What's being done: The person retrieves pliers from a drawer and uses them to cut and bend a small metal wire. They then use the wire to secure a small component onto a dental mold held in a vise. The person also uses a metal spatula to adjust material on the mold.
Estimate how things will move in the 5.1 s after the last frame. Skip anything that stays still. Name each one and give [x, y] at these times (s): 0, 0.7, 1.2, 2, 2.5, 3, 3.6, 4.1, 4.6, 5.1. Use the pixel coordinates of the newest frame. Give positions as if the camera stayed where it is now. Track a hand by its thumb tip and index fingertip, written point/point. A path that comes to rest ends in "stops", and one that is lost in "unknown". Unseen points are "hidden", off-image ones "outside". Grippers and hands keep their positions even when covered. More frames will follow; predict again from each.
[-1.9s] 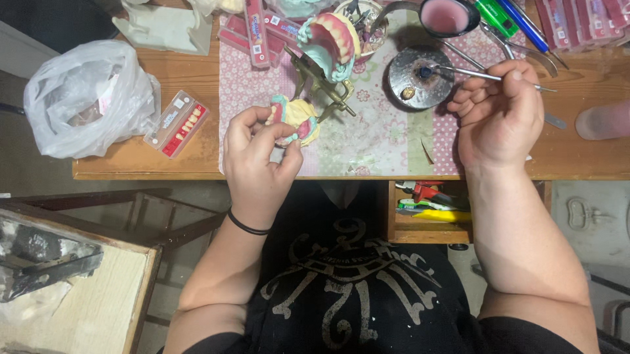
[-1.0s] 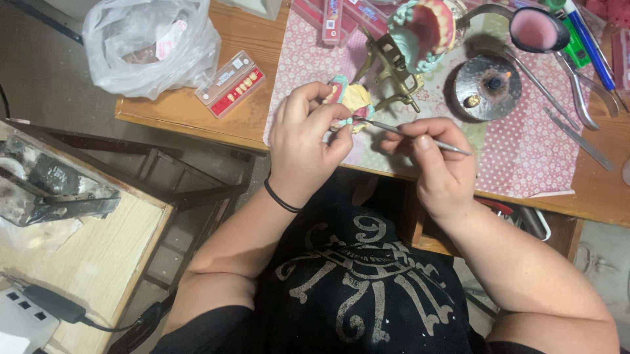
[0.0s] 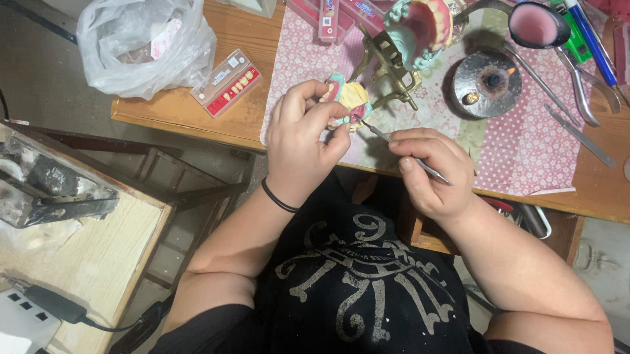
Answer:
metal wax spatula: [404, 150] [601, 69] [546, 112] [405, 152] [401, 153] [401, 156] [401, 157] [399, 151] [442, 140] [538, 129]
right hand: [405, 155]/[395, 147] outside/[605, 61] [573, 112]/[547, 107] [402, 158]/[394, 147] [400, 161]/[393, 150] [399, 163]/[392, 151] [400, 162]/[390, 150] [397, 159]/[387, 145] [447, 150]/[433, 136] [552, 128]/[534, 121]

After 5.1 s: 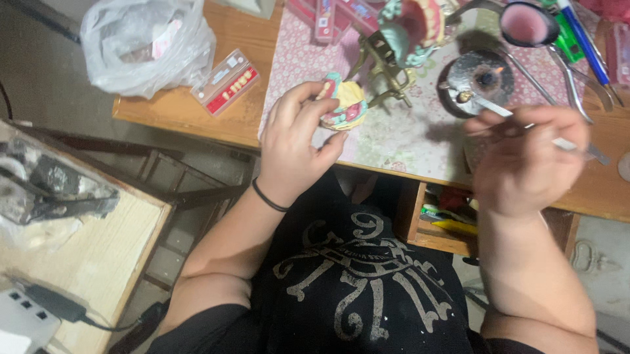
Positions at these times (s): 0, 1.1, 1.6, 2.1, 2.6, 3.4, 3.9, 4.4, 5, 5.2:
metal wax spatula: [527, 125] [629, 89] outside [591, 87] [582, 84] outside [535, 126] stops
dental mold on brass articulator: [344, 103] [362, 97] stops
wooden tool drawer: [471, 227] [471, 227] [471, 227] [471, 227] [471, 227] [471, 227] [471, 227] [488, 227] hidden hidden
left hand: [342, 128]/[335, 105] [371, 125]/[353, 64] [371, 125]/[354, 68] [370, 125]/[355, 69] [370, 125]/[354, 70] [369, 126]/[355, 71] [371, 126]/[357, 72] [372, 127]/[351, 75] [361, 134]/[342, 84] [358, 133]/[339, 91]
right hand: [539, 123]/[522, 117] outside/[616, 75] outside [611, 75]/[593, 76] [602, 77]/[586, 77] outside [539, 128]/[536, 121] [473, 270]/[488, 204] [478, 193]/[548, 156] [461, 190]/[536, 162]

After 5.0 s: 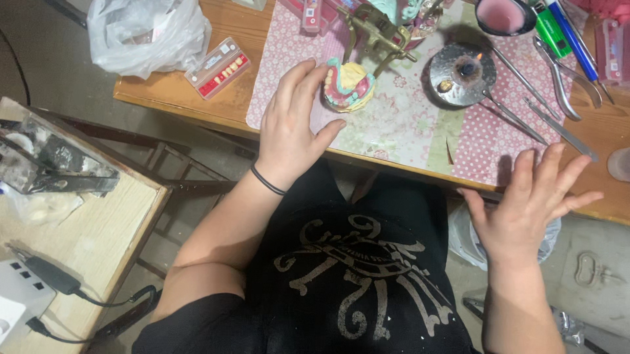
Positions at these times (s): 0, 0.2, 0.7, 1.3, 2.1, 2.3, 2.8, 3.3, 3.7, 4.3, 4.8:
clear case of false teeth on red strip: [219, 68] [219, 68] [219, 68] [219, 68] [216, 69] [219, 68] [221, 75] [235, 69] [241, 66] stops
left hand: [344, 120]/[324, 68] [339, 117]/[320, 75] [269, 119]/[283, 136] [224, 76]/[214, 70] [189, 87]/[187, 78] [196, 87]/[194, 73] [191, 90]/[189, 67] [218, 82]/[208, 84] [228, 81]/[218, 80] [217, 83]/[215, 82] [223, 76]/[213, 78]
right hand: [461, 185]/[530, 148] [443, 180]/[512, 149] [388, 116]/[392, 102] [383, 113]/[387, 100] [382, 116]/[386, 105] [383, 115]/[387, 108] [259, 149]/[256, 116] [235, 149]/[244, 113] [239, 150]/[242, 116] [250, 147]/[246, 115] [243, 149]/[239, 100]

